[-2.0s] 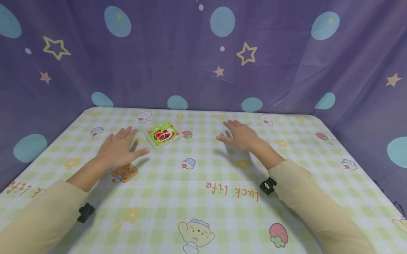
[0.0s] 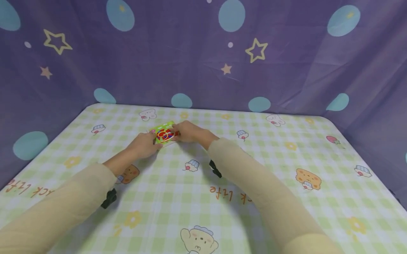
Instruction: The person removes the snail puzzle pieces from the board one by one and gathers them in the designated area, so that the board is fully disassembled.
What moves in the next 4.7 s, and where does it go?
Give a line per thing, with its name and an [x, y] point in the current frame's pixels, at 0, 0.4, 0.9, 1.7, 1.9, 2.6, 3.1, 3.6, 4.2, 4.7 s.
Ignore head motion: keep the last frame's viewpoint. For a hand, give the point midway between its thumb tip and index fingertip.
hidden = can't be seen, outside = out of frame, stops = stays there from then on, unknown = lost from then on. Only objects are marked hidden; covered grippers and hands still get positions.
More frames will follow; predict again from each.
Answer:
snail puzzle board: [165, 133] [168, 136] [179, 139] [195, 148] [200, 152] [207, 165] [210, 170] [210, 170] [212, 172] [213, 175]
green corner puzzle piece: hidden hidden hidden hidden hidden [217, 156] [219, 160] [219, 160] [222, 162] [224, 164]
green and red edge puzzle piece: hidden hidden hidden hidden hidden [208, 155] [210, 159] [210, 159] [213, 161] [214, 163]
left hand: [154, 139] [156, 140] [168, 145] [182, 152] [186, 156] [193, 168] [194, 174] [194, 173] [197, 177] [198, 179]
right hand: [165, 135] [168, 137] [181, 141] [199, 153] [203, 157] [211, 172] [212, 176] [212, 175] [215, 179] [216, 182]

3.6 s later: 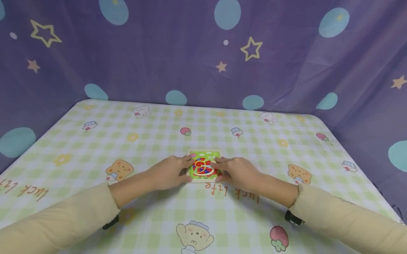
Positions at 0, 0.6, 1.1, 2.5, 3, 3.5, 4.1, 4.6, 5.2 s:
left hand: [190, 170] [192, 174] [193, 176] [207, 176] stops
right hand: [208, 172] [210, 176] [211, 179] [214, 169] [212, 167] [213, 162] stops

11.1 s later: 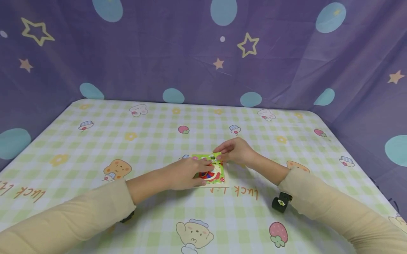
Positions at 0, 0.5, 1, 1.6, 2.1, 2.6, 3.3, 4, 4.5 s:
green corner puzzle piece: [216, 157] [218, 156] [229, 156] [253, 157] [265, 156] stops
right hand: [212, 156] [213, 155] [225, 153] [248, 153] [260, 153] [261, 154] [261, 155] [261, 155] [256, 149]

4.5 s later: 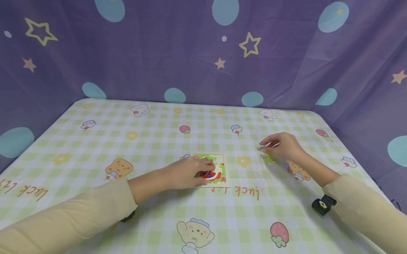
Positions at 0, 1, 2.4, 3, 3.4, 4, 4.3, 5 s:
right hand: [257, 148] [211, 155] [206, 157] [206, 157] stops

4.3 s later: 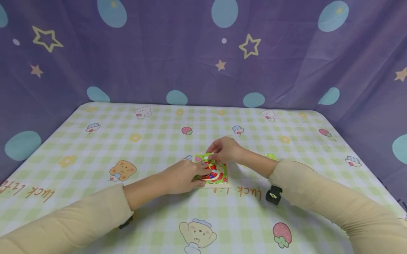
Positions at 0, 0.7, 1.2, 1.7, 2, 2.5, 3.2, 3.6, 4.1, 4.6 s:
green and red edge puzzle piece: [209, 157] [210, 156] [222, 156] [244, 157] [251, 157] [253, 157] stops
right hand: [203, 157] [205, 156] [220, 154] [241, 155] [248, 155] [250, 155] [250, 156] [250, 156] [249, 154] [234, 152]

